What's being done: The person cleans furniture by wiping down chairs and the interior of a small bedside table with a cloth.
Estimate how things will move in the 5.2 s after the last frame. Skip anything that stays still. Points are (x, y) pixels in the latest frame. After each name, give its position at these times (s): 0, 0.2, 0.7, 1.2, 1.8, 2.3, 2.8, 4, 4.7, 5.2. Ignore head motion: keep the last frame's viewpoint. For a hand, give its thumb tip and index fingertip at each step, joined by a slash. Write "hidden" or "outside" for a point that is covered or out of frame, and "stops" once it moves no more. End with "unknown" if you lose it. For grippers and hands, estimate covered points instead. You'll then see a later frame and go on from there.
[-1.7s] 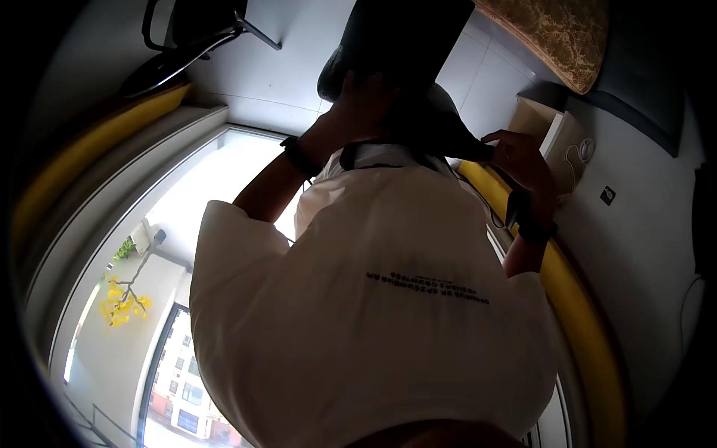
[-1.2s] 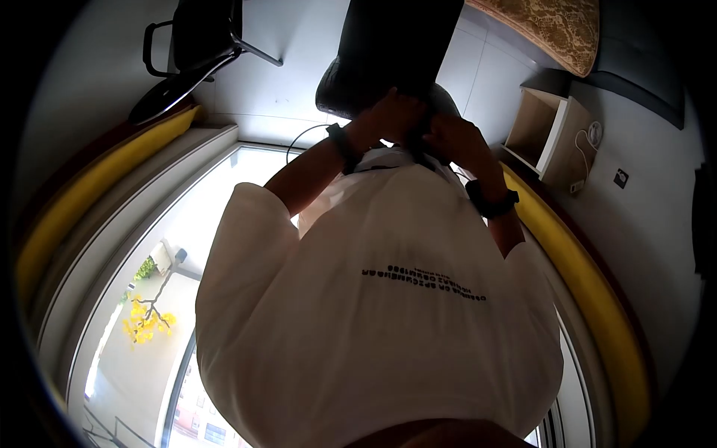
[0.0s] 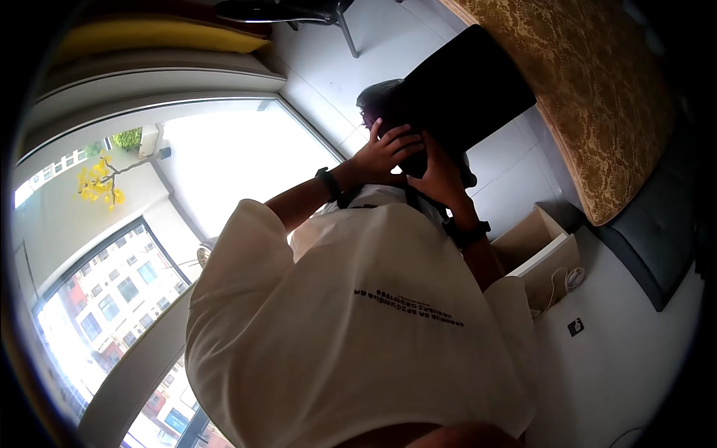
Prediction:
dark purple cloth: (392, 137) (411, 161) (404, 148) (375, 117) (360, 83) (382, 103) (369, 105) (254, 23) (228, 14) (251, 10)
left hand: (403, 179)/(419, 148) (419, 196)/(437, 168) (389, 165)/(415, 158) (365, 118)/(386, 96) (350, 113)/(364, 95) (386, 99)/(395, 96) (364, 109)/(386, 83) (254, 28)/(260, 33) (225, 8)/(226, 3) (232, 9)/(224, 9)
right hand: (407, 176)/(427, 131) (426, 195)/(444, 157) (439, 180)/(454, 161) (377, 138)/(393, 110) (372, 150)/(397, 109) (362, 113)/(375, 89) (393, 96)/(394, 84) (244, 22)/(237, 13) (232, 12)/(238, 6) (248, 14)/(255, 14)

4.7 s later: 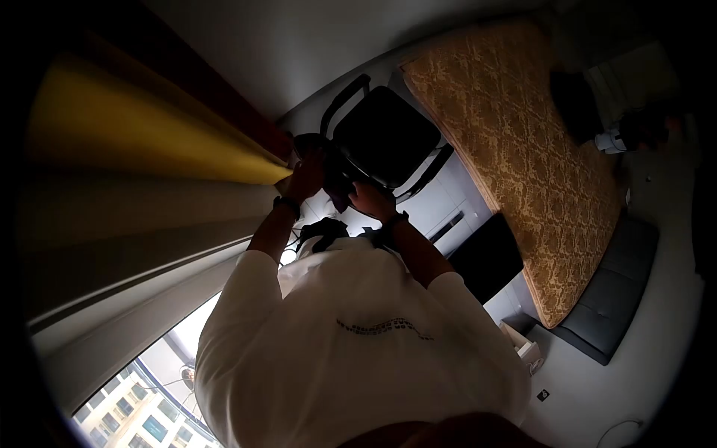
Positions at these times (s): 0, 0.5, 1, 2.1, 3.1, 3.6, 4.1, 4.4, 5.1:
dark purple cloth: (338, 190) (349, 182) (387, 208) (350, 194) (373, 198) (321, 179) (297, 173) (297, 191) (327, 174)
left hand: (319, 164)/(318, 154) (311, 155)/(293, 143) (317, 173)/(304, 165) (471, 113)/(570, 72) (369, 199)/(375, 193) (336, 171)/(333, 167) (299, 161)/(299, 162) (303, 182)/(307, 160) (328, 176)/(342, 172)
right hand: (349, 194)/(352, 184) (349, 191)/(351, 188) (377, 200)/(380, 202) (344, 189)/(343, 194) (381, 224)/(386, 210) (375, 240)/(381, 214) (377, 236)/(378, 210) (365, 227)/(365, 200) (365, 230)/(363, 202)

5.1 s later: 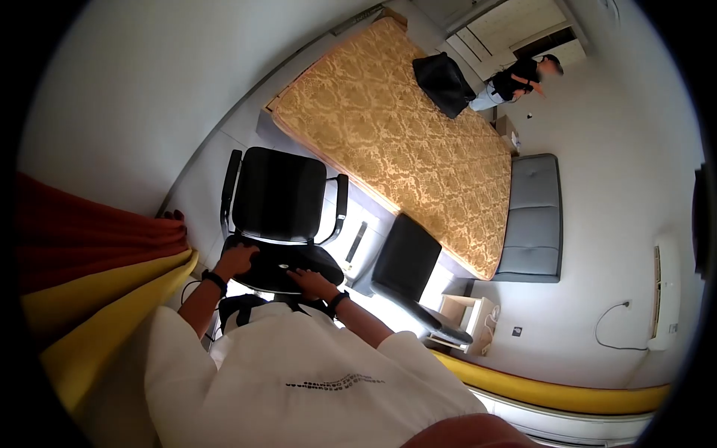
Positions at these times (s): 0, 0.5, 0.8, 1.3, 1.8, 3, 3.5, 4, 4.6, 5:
dark purple cloth: (244, 260) (276, 278) (243, 257) (247, 281) (275, 265) (216, 278) (216, 267) (217, 260) (250, 299) (406, 294)
left hand: (246, 262)/(256, 251) (268, 282)/(282, 277) (245, 259)/(250, 251) (241, 301)/(258, 274) (271, 278)/(281, 262) (218, 268)/(220, 259) (220, 259)/(217, 253) (220, 257)/(214, 246) (264, 299)/(256, 293) (408, 298)/(409, 288)
right hand: (302, 296)/(288, 271) (302, 296)/(292, 272) (304, 296)/(292, 274) (304, 294)/(293, 273) (305, 294)/(293, 274) (305, 294)/(293, 273) (305, 294)/(293, 272) (304, 296)/(293, 274) (318, 293)/(316, 277) (415, 310)/(429, 292)

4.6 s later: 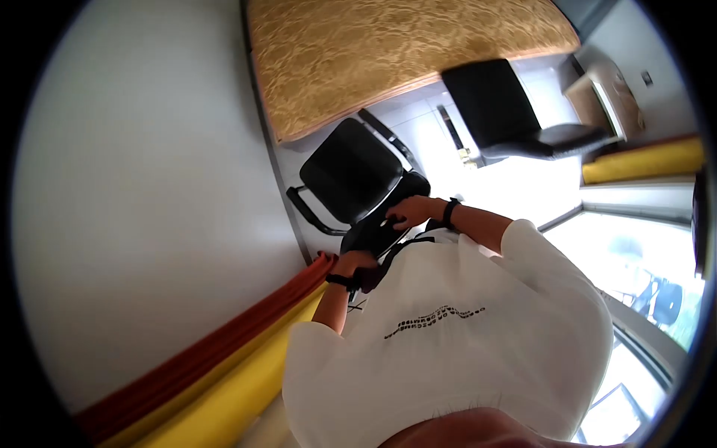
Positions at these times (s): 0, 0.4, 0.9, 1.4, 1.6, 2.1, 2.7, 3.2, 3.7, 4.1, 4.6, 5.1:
dark purple cloth: (366, 276) (479, 154) (579, 138) (575, 126) (580, 125) (608, 129) (609, 126) (613, 133) (611, 142) (602, 131) (555, 147) (593, 129)
left hand: (375, 267)/(370, 266) (483, 156)/(479, 144) (579, 145)/(580, 127) (566, 136)/(578, 130) (574, 129)/(589, 124) (607, 129)/(614, 130) (610, 127)/(610, 125) (606, 139)/(614, 142) (615, 148)/(614, 146) (608, 125)/(605, 135) (558, 146)/(559, 146) (596, 124)/(587, 133)
right hand: (399, 230)/(390, 217) (490, 167)/(495, 132) (583, 143)/(586, 142) (593, 128)/(606, 145) (597, 129)/(606, 145) (600, 131)/(611, 145) (603, 138)/(607, 147) (603, 141)/(606, 148) (591, 134)/(610, 152) (588, 143)/(608, 155) (588, 138)/(608, 149) (588, 133)/(607, 142)

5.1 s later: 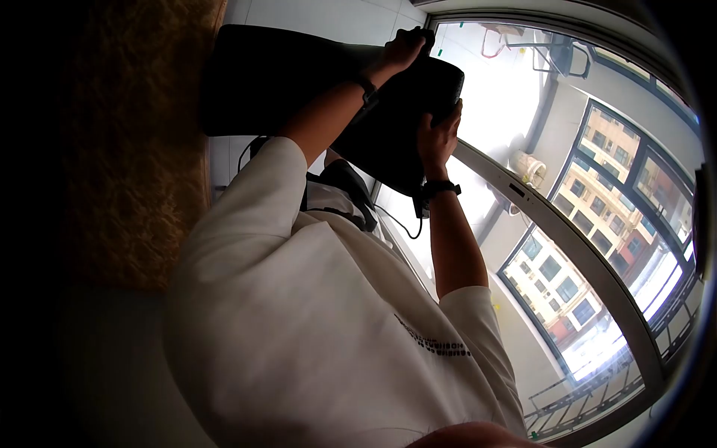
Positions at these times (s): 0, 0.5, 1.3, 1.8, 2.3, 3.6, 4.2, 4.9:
dark purple cloth: (419, 41) (394, 50) (383, 44) (468, 64) (443, 56) (445, 176) (442, 180) (403, 181)
left hand: (423, 40)/(411, 47) (398, 62)/(390, 57) (382, 41)/(380, 39) (463, 57)/(446, 64) (453, 57)/(434, 60) (468, 121)/(449, 96) (428, 125)/(429, 111) (378, 207)/(402, 184)
right hand: (430, 113)/(464, 101) (435, 109)/(466, 98) (431, 102)/(461, 95) (435, 102)/(465, 95) (437, 105)/(463, 99) (435, 178)/(439, 168) (435, 172)/(426, 163) (399, 187)/(399, 180)

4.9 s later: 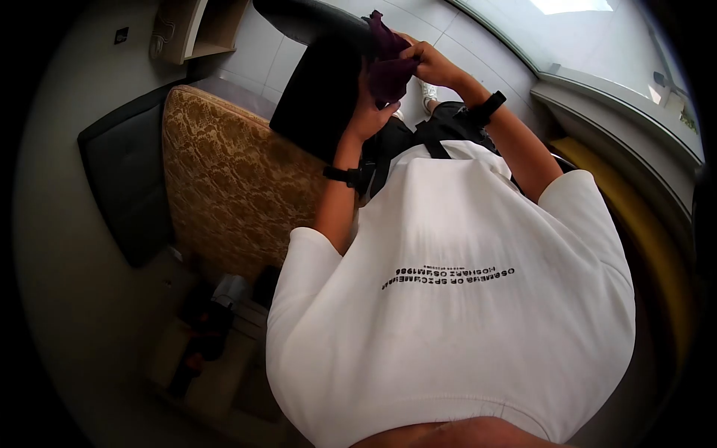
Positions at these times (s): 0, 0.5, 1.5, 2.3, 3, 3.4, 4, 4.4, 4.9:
dark purple cloth: (388, 63) (400, 62) (416, 44) (401, 63) (409, 58) (402, 70) (423, 44) (423, 27) (340, 18)
left hand: (402, 104)/(389, 67) (386, 88)/(389, 90) (404, 15)/(401, 12) (393, 7)/(395, 8) (394, 7)/(395, 8) (393, 3)/(393, 5) (396, 3)/(397, 4) (394, 3)/(396, 4) (366, 51)/(359, 29)
right hand: (399, 68)/(389, 66) (410, 82)/(401, 69) (414, 48)/(403, 47) (399, 71)/(393, 75) (400, 66)/(406, 56) (408, 68)/(402, 74) (409, 53)/(397, 53) (418, 34)/(418, 48) (365, 46)/(342, 31)

